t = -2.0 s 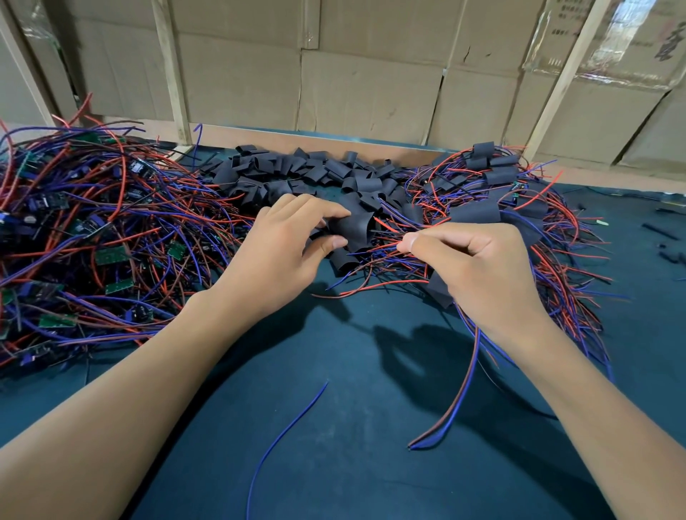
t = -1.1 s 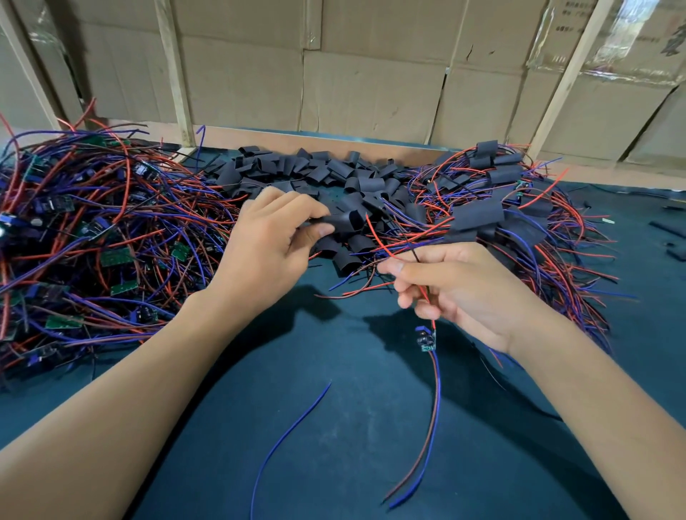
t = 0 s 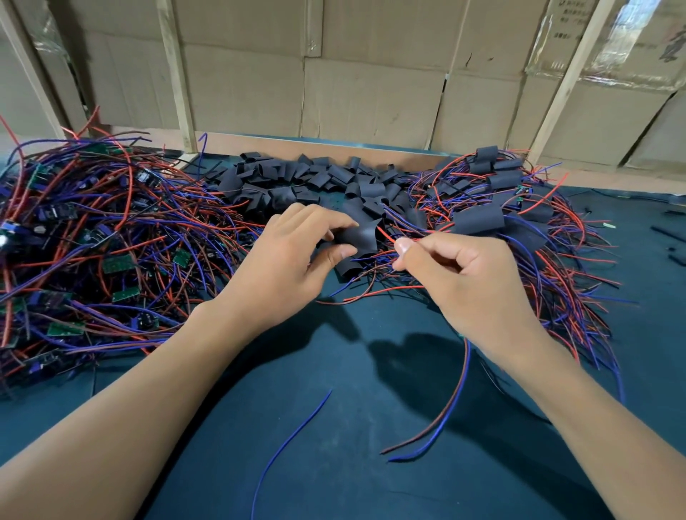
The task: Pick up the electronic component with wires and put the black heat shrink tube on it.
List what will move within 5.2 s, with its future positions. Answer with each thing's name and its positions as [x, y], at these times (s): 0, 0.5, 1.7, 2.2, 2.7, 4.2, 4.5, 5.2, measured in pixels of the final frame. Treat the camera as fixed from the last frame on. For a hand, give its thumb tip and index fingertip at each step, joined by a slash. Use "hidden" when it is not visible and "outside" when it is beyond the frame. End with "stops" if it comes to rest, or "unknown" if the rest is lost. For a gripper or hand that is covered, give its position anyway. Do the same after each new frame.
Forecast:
green circuit board with wires: [467, 347] [445, 348] [421, 213] [470, 186] [407, 229] [400, 253] [404, 252] [406, 240]
black heat shrink tube: [358, 238] [377, 252] [338, 212] [327, 204] [373, 227] [373, 248] [375, 245] [370, 239]
left hand: [347, 248]/[348, 227] [361, 253]/[361, 240] [339, 223]/[324, 208] [330, 220]/[314, 199] [363, 238]/[349, 216] [352, 257]/[366, 231] [360, 260]/[369, 226] [366, 256]/[368, 224]
right hand: [404, 241]/[401, 272] [395, 252]/[394, 290] [432, 222]/[423, 210] [476, 198]/[477, 168] [429, 225]/[418, 209] [407, 255]/[410, 244] [409, 257]/[414, 247] [417, 247]/[417, 234]

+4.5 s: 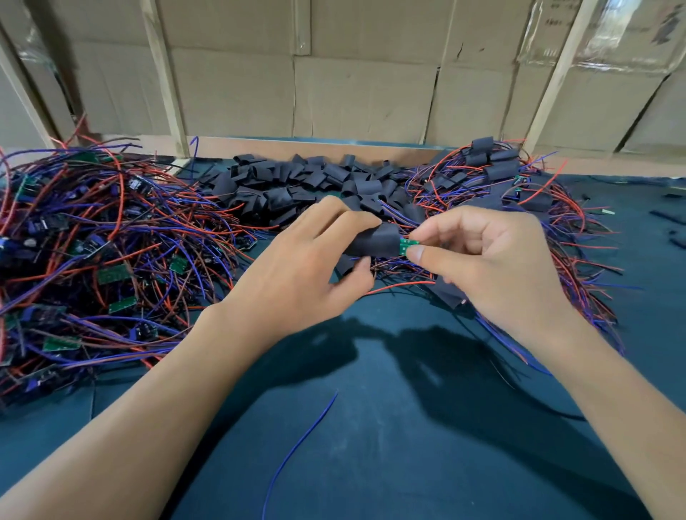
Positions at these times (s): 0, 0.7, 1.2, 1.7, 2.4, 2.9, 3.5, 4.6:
green circuit board with wires: [406, 247] [408, 234] [410, 247] [410, 241] [486, 186] [475, 203] [468, 212] [468, 212]
black heat shrink tube: [376, 241] [371, 235] [386, 241] [390, 241] [489, 186] [475, 203] [468, 212] [468, 212]
green circuit board with wires: hidden hidden hidden hidden hidden [277, 249] [345, 267] [387, 258]
left hand: [361, 258]/[369, 222] [368, 253]/[367, 221] [377, 250]/[378, 223] [377, 257]/[384, 231] [258, 247]/[222, 213] [272, 231]/[264, 245] [340, 220]/[344, 239] [374, 263]/[376, 250]
right hand: [411, 252]/[416, 241] [419, 241]/[419, 228] [421, 248]/[424, 239] [417, 246]/[407, 228] [501, 208]/[501, 186] [473, 211]/[464, 188] [376, 287]/[367, 258] [389, 253]/[375, 252]

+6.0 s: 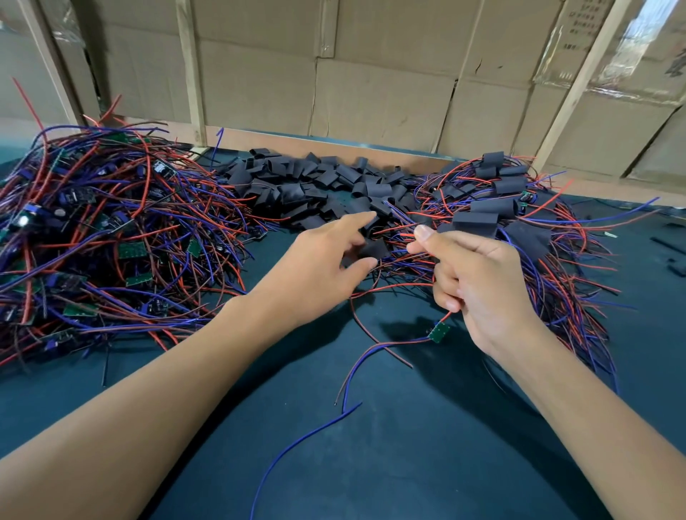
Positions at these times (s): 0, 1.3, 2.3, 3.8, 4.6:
green circuit board with wires: [438, 331] [405, 267] [405, 237] [398, 240] [411, 232]
black heat shrink tube: [372, 250] [322, 198] [366, 223] [390, 242] [407, 231]
left hand: [373, 260]/[372, 211] [321, 199]/[320, 195] [361, 231]/[361, 204] [381, 250]/[389, 220] [367, 240]/[376, 202]
right hand: [420, 229]/[410, 251] [390, 285]/[382, 269] [417, 231]/[417, 227] [413, 242]/[417, 238] [432, 234]/[429, 227]

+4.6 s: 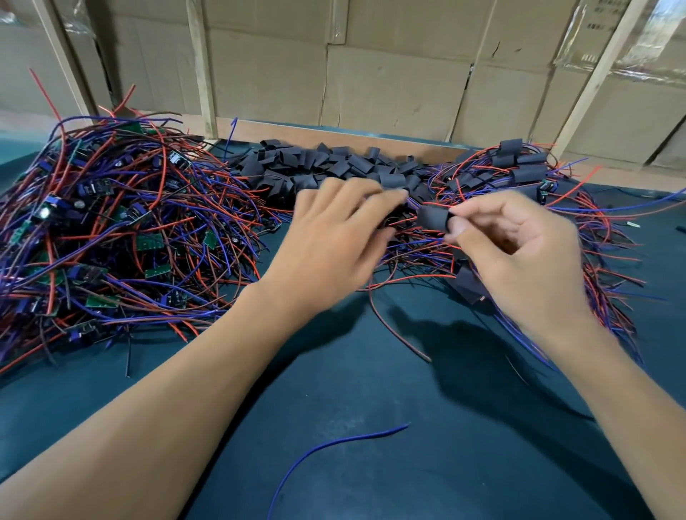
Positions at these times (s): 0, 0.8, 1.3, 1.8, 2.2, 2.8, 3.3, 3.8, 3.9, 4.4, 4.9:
green circuit board with wires: [437, 219] [515, 223] stops
black heat shrink tube: [433, 218] [515, 223] stops
green circuit board with wires: hidden hidden [313, 229] [357, 241] [330, 242] [413, 225] [399, 308] [442, 327] [446, 329] [456, 334] [457, 335]
left hand: [388, 228]/[397, 190] [269, 246]/[251, 216] [291, 243]/[280, 230] [356, 226]/[337, 215] [297, 254]/[301, 250] [404, 232]/[413, 210] [366, 234]/[380, 221] [353, 225]/[354, 210] [361, 231]/[353, 250] [340, 239]/[316, 231] [352, 244]/[343, 252]
right hand: [457, 221]/[455, 214] [556, 228]/[523, 220] [426, 295]/[397, 308] [428, 293]/[397, 306] [428, 299]/[394, 314] [426, 232]/[404, 256] [466, 215]/[455, 229] [478, 209]/[448, 219] [472, 211]/[440, 219] [458, 216]/[433, 219] [459, 222]/[435, 222]

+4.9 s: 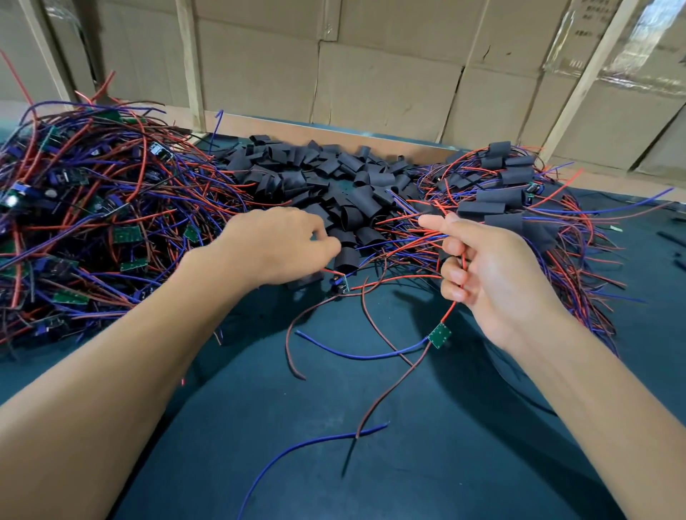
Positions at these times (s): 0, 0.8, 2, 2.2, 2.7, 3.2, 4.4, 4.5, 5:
green circuit board with wires: [439, 336] [450, 344] [454, 342] [456, 340] [462, 347] [422, 299] [404, 227] stops
black heat shrink tube: hidden [328, 226] [380, 225] [378, 223] [376, 237] [326, 206] [381, 231] stops
left hand: [336, 242]/[327, 251] [345, 237]/[343, 181] [386, 239]/[399, 171] [387, 237]/[395, 170] [382, 241]/[410, 176] [339, 206]/[350, 162] [383, 246]/[388, 208] stops
right hand: [444, 222]/[420, 222] [434, 216]/[414, 231] [412, 223]/[398, 258] [407, 228]/[395, 254] [399, 238]/[391, 270] [388, 267]/[376, 276] [417, 221]/[410, 222] [420, 226]/[408, 219] [418, 231]/[409, 222]

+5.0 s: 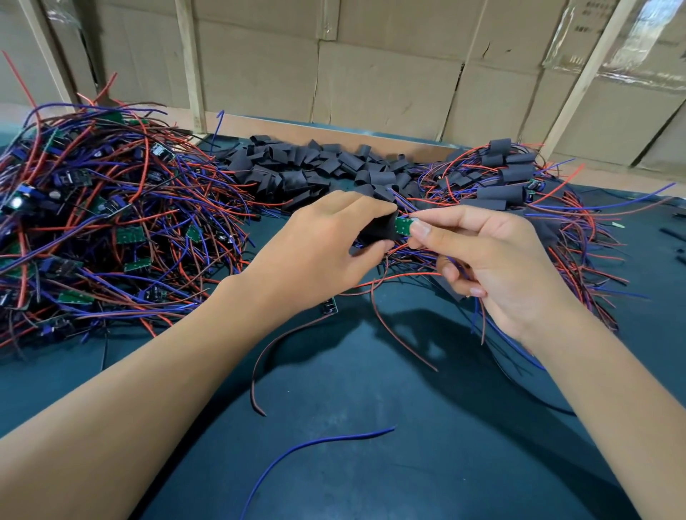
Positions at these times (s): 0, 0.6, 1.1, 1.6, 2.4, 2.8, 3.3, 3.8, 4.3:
green circuit board with wires: [403, 226] [412, 225] [410, 225] [480, 172] [515, 195] stops
black heat shrink tube: [378, 228] [392, 229] [395, 229] [480, 172] [515, 195] stops
green circuit board with wires: [328, 307] [328, 307] [328, 307] [328, 307] [341, 301] [349, 270] [392, 246] [398, 265] [394, 252]
left hand: [382, 241]/[386, 204] [390, 236]/[396, 207] [390, 237]/[397, 206] [386, 235]/[383, 200] [350, 311]/[358, 305] [359, 278]/[370, 274] [394, 254]/[384, 235] [394, 255]/[377, 264] [344, 247]/[345, 218]
right hand: [419, 228]/[411, 220] [420, 228]/[417, 229] [417, 223]/[413, 223] [505, 178]/[518, 163] [552, 220]/[535, 181] [403, 256]/[388, 244] [399, 267]/[383, 238] [387, 276]/[376, 261] [403, 253]/[399, 266]

